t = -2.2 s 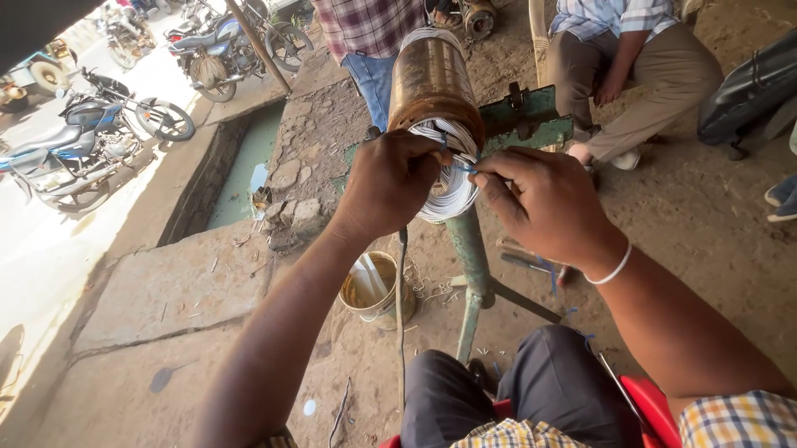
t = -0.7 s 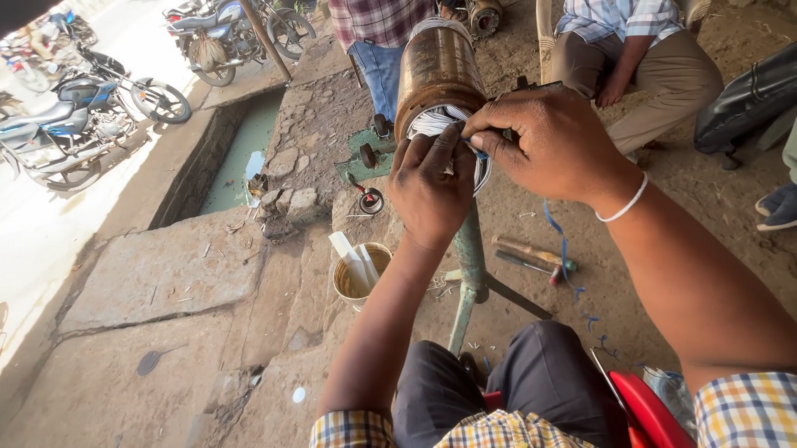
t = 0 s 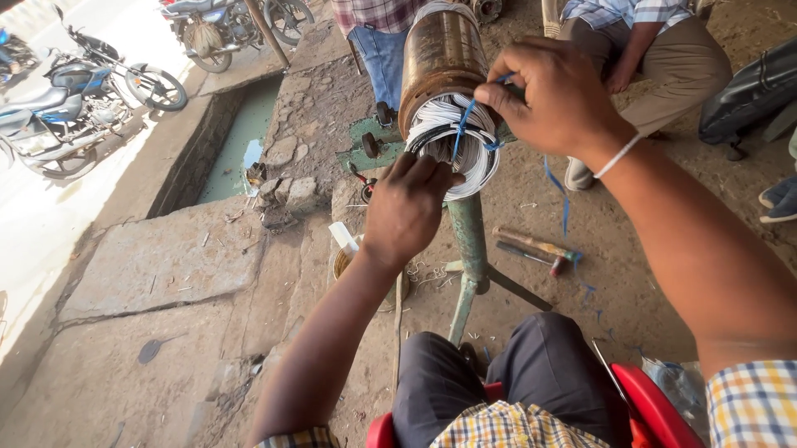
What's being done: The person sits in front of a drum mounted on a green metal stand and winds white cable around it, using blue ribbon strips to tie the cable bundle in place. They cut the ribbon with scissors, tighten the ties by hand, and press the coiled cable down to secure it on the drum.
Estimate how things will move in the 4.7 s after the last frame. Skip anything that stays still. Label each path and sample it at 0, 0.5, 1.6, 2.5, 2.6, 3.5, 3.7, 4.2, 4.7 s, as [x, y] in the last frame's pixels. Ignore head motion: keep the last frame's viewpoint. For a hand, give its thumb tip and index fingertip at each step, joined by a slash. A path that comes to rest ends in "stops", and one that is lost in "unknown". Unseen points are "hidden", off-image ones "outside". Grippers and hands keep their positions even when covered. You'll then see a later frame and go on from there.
red-handled scissors: [621, 393] [621, 393] [620, 396] [517, 301] [522, 299] [543, 298] [540, 296] [537, 250] [517, 244]
blue ribbon strip: [471, 109] [476, 98] [490, 123] [490, 123] [490, 123] [446, 203] [455, 216] [434, 205] [429, 225]
metal drum with white cable coils: [446, 95] [442, 89] [462, 156] [442, 88] [442, 88] [446, 80] stops
left hand: [450, 176]/[457, 170] [428, 159]/[452, 167] [441, 135]/[451, 133] [507, 288]/[515, 286] [513, 283]/[521, 283] [443, 139]/[442, 118] [439, 136]/[438, 112] [441, 157]/[442, 97] [429, 133]/[433, 111]
right hand: [470, 96]/[495, 85] [445, 100]/[492, 98] [606, 368]/[617, 359] [544, 332]/[526, 336] [533, 360]/[529, 361] [533, 344]/[522, 322] [534, 347]/[513, 321] [527, 306]/[498, 274] [531, 294]/[483, 274]

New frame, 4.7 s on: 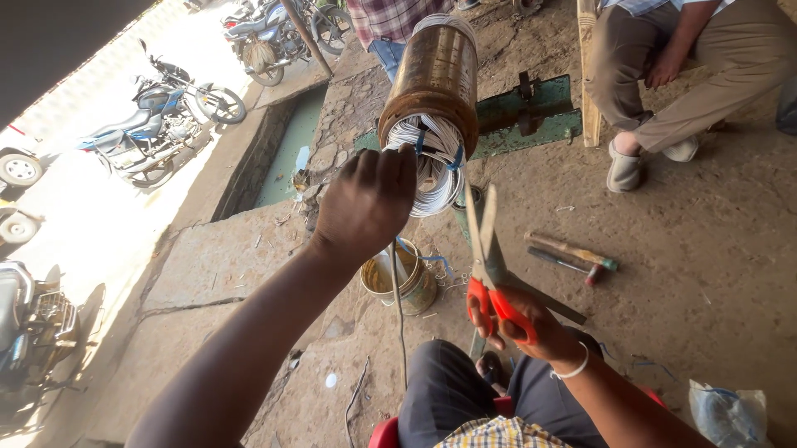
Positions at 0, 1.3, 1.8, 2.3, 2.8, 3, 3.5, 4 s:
red-handled scissors: [486, 274] [417, 188] [452, 237] [656, 435] [642, 423] [627, 410] stops
blue ribbon strip: [411, 251] [398, 212] [381, 242] [449, 333] [489, 348] [505, 345] [551, 214] [497, 206]
left hand: [402, 165]/[406, 144] [398, 158]/[405, 161] [388, 175]/[393, 178] [438, 310]/[445, 307] [478, 348]/[486, 348] [486, 345]/[493, 347] [406, 225]/[363, 163] [410, 181]/[375, 125]
right hand: [512, 323]/[472, 299] [467, 231]/[410, 242] [469, 296]/[447, 293] outside [605, 426]/[605, 376] [496, 401]/[503, 322] [475, 192]/[472, 173] [414, 164]/[376, 139]

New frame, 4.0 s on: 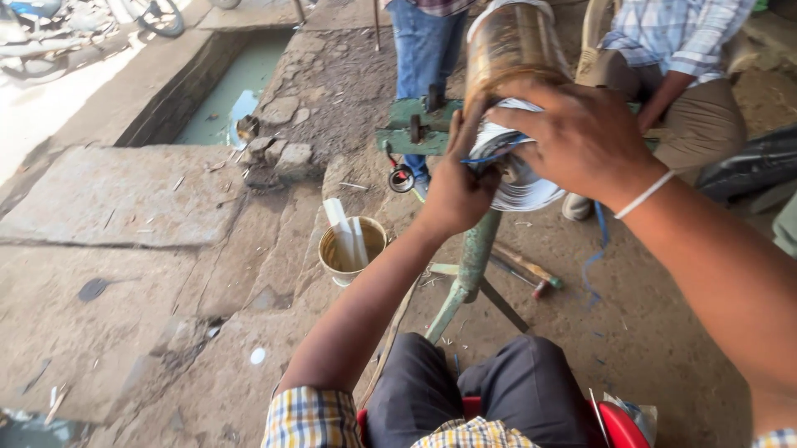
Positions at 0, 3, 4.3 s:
blue ribbon strip: [600, 221] hidden [588, 190]
left hand: [490, 169]/[482, 95] [525, 182]/[517, 115] [504, 228]/[531, 205]

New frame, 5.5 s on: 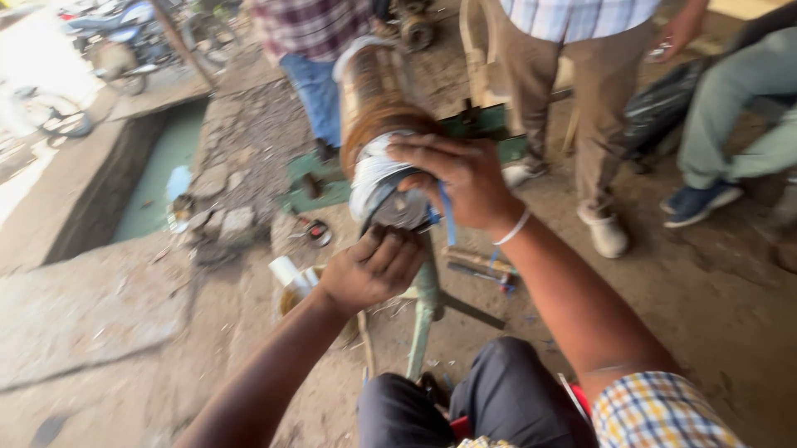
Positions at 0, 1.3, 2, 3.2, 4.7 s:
blue ribbon strip: [447, 212] [441, 214] [516, 257] [416, 272] [440, 259]
metal drum with white cable coils: [389, 131] [404, 159] [408, 148] [392, 128] [393, 139]
left hand: [405, 251]/[415, 240] [381, 209]/[360, 171] [395, 224]/[364, 182] [386, 242]/[379, 225] [377, 258]/[382, 246]
right hand: [396, 184]/[389, 150] [410, 185]/[409, 153] [447, 212]/[451, 193] [413, 244]/[404, 227] [422, 240]/[415, 215]

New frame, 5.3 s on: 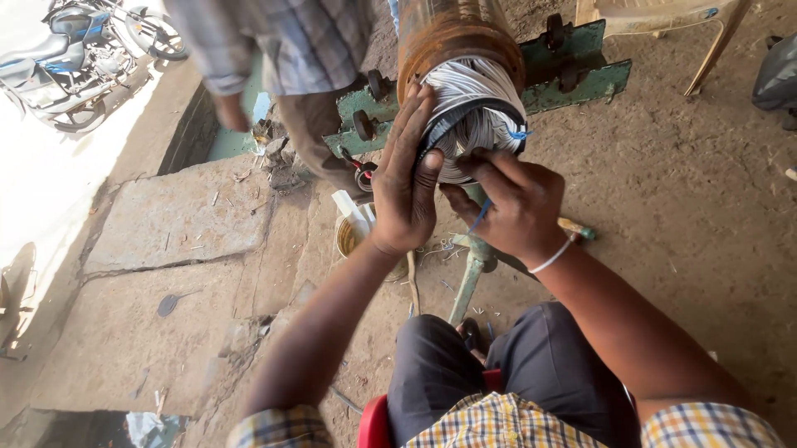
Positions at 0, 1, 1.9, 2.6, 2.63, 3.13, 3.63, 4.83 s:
blue ribbon strip: [481, 215] hidden [543, 211] [539, 229] [538, 232] [566, 52] [576, 52] hidden
metal drum with white cable coils: [461, 68] [432, 46] [439, 42] [450, 38] [450, 39] [463, 35] [480, 32] [417, 46]
left hand: [439, 149]/[424, 98] [444, 132]/[428, 75] [476, 115]/[458, 73] [474, 100]/[472, 45] [473, 102]/[471, 46] [449, 97]/[472, 44] [437, 91]/[463, 40] [465, 79]/[466, 44]
right hand: [443, 183]/[461, 165] [476, 102]/[458, 41] [497, 88]/[487, 40] [486, 83]/[486, 53] [483, 84]/[483, 53] [591, 62]/[574, 37] [583, 12]/outside unknown

